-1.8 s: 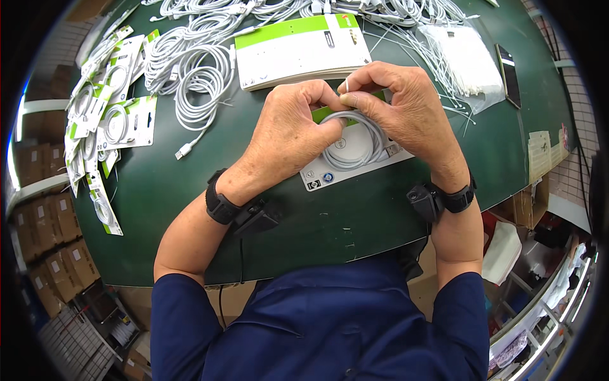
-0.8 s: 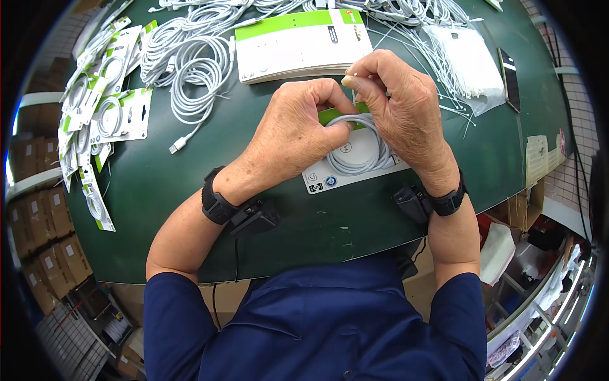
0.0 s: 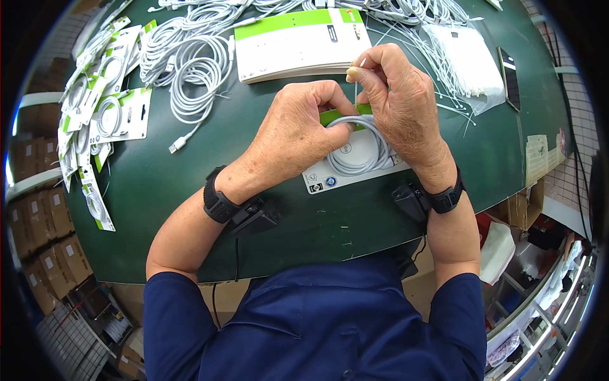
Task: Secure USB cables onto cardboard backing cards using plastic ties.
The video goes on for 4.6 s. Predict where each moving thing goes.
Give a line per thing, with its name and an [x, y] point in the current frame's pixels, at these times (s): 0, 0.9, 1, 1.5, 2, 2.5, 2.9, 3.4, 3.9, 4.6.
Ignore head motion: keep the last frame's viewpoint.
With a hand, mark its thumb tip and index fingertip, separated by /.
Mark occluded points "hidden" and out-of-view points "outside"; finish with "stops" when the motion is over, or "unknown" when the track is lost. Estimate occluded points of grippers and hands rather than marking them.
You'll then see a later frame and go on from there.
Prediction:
green and white backing card: [356, 149] [347, 127] [345, 128] [339, 124] [341, 126] [340, 127] [338, 130] [346, 134] [341, 134] [341, 133]
coiled white USB cable: [357, 145] [343, 126] [341, 124] [336, 121] [340, 123] [337, 124] [337, 128] [342, 131] [337, 130] [336, 131]
white plastic zip tie: [356, 92] [337, 135] [357, 123] [348, 107] [345, 105] [350, 108] [345, 111] [353, 105] stops
left hand: [343, 128]/[346, 120] [333, 106]/[339, 96] [336, 110]/[341, 97] [326, 105]/[333, 90] [326, 104]/[333, 94] [320, 105]/[329, 95] [321, 110]/[331, 100] [326, 110]/[338, 99] [323, 109]/[336, 99] [320, 108]/[333, 98]
right hand: [349, 73]/[363, 68] [355, 124]/[341, 115] [357, 124]/[342, 114] [352, 122]/[343, 112] [353, 105]/[353, 96] [359, 122]/[356, 103] [359, 141]/[349, 124] [353, 117]/[359, 110] [357, 122]/[359, 121] [358, 122]/[358, 119]

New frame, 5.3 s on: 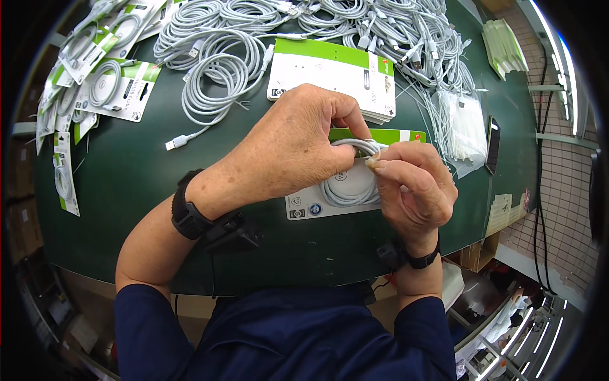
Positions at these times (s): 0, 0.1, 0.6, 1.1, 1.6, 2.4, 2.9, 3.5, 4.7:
green and white backing card: [356, 176] [356, 176] [356, 176] [348, 181] [375, 175] [372, 173] [387, 192] [376, 206] [368, 107]
coiled white USB cable: [352, 172] [352, 172] [352, 173] [346, 175] [358, 175] [358, 172] [362, 187] [357, 200] [352, 123]
white plastic zip tie: [377, 153] [377, 153] [377, 153] [358, 153] [357, 152] [365, 147] [366, 169] [359, 158] [337, 98]
left hand: [347, 151]/[357, 141] [347, 150]/[356, 140] [347, 151]/[356, 141] [344, 154]/[350, 143] [344, 152]/[365, 143] [347, 150]/[364, 140] [345, 168]/[395, 156] [337, 201]/[368, 186] [345, 114]/[344, 88]
right hand: [373, 164]/[379, 164] [373, 164]/[379, 164] [371, 166]/[379, 166] [360, 172]/[360, 166] [412, 120]/[417, 104] [386, 159]/[378, 131] [382, 138]/[389, 137] [377, 151]/[377, 149] [375, 133]/[363, 104]

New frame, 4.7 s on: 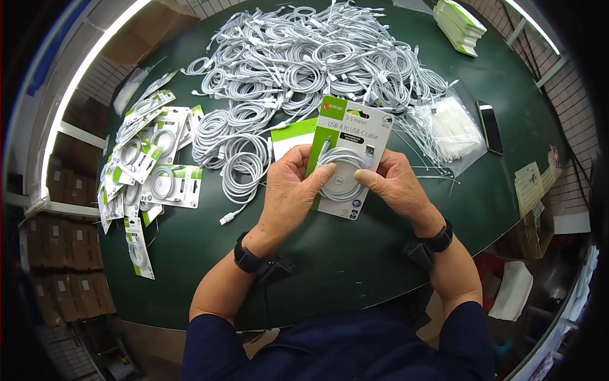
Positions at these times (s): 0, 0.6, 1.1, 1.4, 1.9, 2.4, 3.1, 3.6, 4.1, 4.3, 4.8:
green and white backing card: [348, 157] [351, 150] [361, 146] [365, 141] [365, 143] [366, 144] [365, 146] [366, 146] [364, 146] [378, 139] [379, 139]
coiled white USB cable: [341, 173] [347, 166] [357, 163] [361, 162] [362, 166] [363, 164] [361, 168] [360, 166] [358, 167] [370, 155] [370, 156]
left hand: [332, 169]/[329, 150] [343, 160]/[344, 137] [349, 151]/[350, 138] [354, 152]/[355, 137] [355, 153]/[358, 140] [358, 152]/[358, 139] [360, 152]/[358, 142] [358, 151]/[362, 139] [357, 151]/[357, 133] [364, 152]/[349, 130] [365, 167]/[355, 149]
right hand: [357, 175]/[346, 156] [359, 162]/[353, 149] [363, 158]/[386, 116] [370, 154]/[377, 125] [371, 152]/[372, 137] [374, 148]/[377, 137] [368, 152]/[371, 142] [374, 151]/[374, 141] [368, 152]/[370, 144] [384, 141]/[391, 134] [384, 143]/[393, 135]

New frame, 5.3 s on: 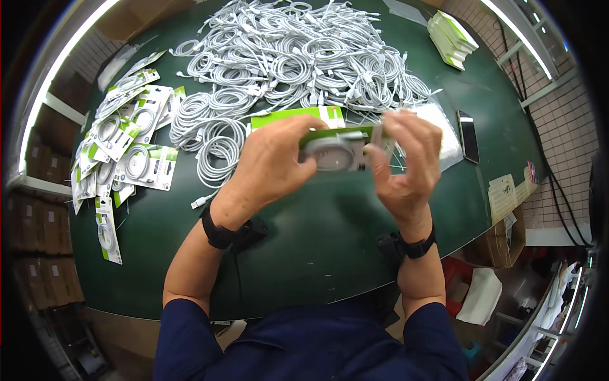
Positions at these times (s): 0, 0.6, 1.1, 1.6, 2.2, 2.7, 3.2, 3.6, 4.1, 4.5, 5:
green and white backing card: [343, 149] [335, 148] [333, 153] [336, 155] [334, 148] [326, 149] [334, 160] [328, 158] [322, 125] [317, 126] [317, 129]
coiled white USB cable: [332, 154] [338, 153] [338, 155] [338, 163] [335, 158] [329, 154] [336, 169] [343, 164] hidden hidden hidden
white plastic zip tie: hidden hidden hidden hidden hidden hidden hidden hidden hidden [306, 103] [316, 111]
white plastic zip tie: hidden hidden hidden hidden hidden hidden [380, 142] [388, 141] [379, 146] [409, 154] [393, 173]
left hand: [314, 156]/[317, 125] [328, 144]/[301, 97] [329, 146]/[328, 130] [335, 155]/[332, 135] [333, 152]/[331, 138] [319, 152]/[317, 134] [328, 156]/[326, 145] [315, 158]/[319, 141] [311, 141]/[315, 121] [320, 149]/[314, 138] [319, 156]/[317, 147]
right hand: [375, 141]/[390, 117] [352, 159]/[369, 117] [351, 158]/[368, 116] [349, 151]/[352, 135] [359, 150]/[356, 137] [386, 136]/[387, 130] [379, 142]/[388, 143] [387, 124]/[388, 116] [379, 125]/[372, 119] [383, 148]/[385, 137] [357, 169]/[367, 159]

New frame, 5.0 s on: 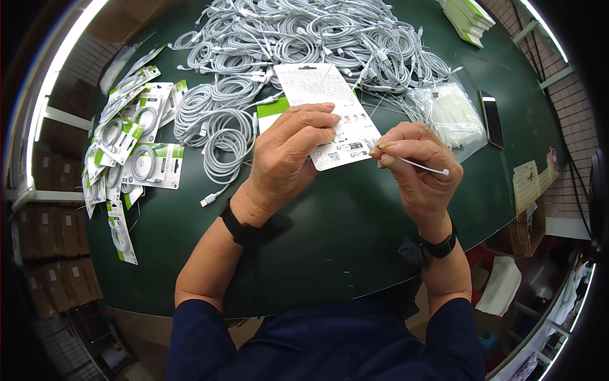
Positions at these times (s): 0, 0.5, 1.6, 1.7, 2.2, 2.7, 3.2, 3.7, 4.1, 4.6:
green and white backing card: [327, 114] [329, 117] [402, 185] [378, 153] [349, 167] [354, 160] [346, 151] [346, 152] [350, 154] [358, 169]
coiled white USB cable: hidden hidden [385, 198] [372, 169] [349, 164] [354, 160] [352, 150] [352, 151] [355, 154] [357, 167]
white plastic zip tie: [324, 95] [328, 93] [368, 148] [395, 119] hidden hidden hidden hidden hidden hidden
white plastic zip tie: [415, 164] [404, 158] [331, 137] [338, 114] [345, 153] [362, 148] [355, 160] [359, 161] [357, 165] [384, 144]
left hand: [332, 144]/[328, 135] [332, 146]/[334, 141] [376, 197]/[377, 187] [366, 169]/[367, 162] [333, 122]/[341, 123] [355, 145]/[356, 124] [339, 135]/[340, 110] [340, 134]/[341, 112] [342, 137]/[343, 115] [355, 149]/[356, 129]
right hand: [374, 159]/[384, 148] [369, 158]/[374, 149] [407, 179]/[410, 149] [414, 155]/[423, 129] [361, 158]/[353, 152] [368, 149]/[375, 147] [355, 181]/[369, 184] [359, 191]/[376, 192] [355, 189]/[370, 190] [371, 151]/[381, 145]

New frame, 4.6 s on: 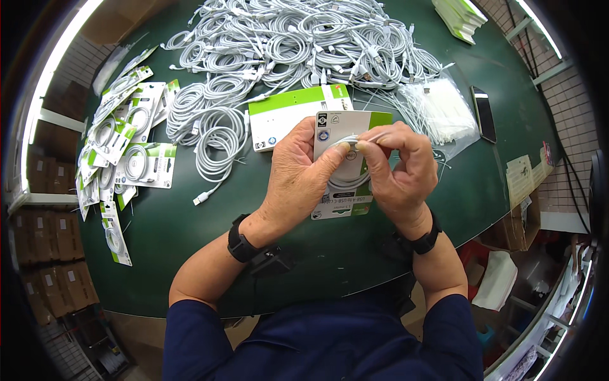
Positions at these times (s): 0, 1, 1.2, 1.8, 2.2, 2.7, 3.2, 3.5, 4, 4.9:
green and white backing card: [349, 165] [346, 159] [347, 160] [350, 163] [349, 164] [344, 161] [364, 177] [362, 178] [356, 185] [335, 152]
coiled white USB cable: [348, 162] [348, 158] [349, 159] [350, 163] [349, 165] [346, 164] [365, 181] [363, 181] [359, 189] [337, 148]
white plastic zip tie: [375, 138] [361, 142] [361, 146] [357, 144] [354, 146] [358, 146] [369, 171] [366, 171] [363, 169] [334, 123]
right hand: [363, 146]/[372, 140] [362, 160]/[362, 157] [363, 157]/[366, 153] [361, 151]/[365, 145] [359, 149]/[361, 145] [369, 141]/[371, 129] [375, 135]/[367, 139] [371, 143]/[364, 144] [358, 129]/[368, 134] [348, 141]/[341, 127]

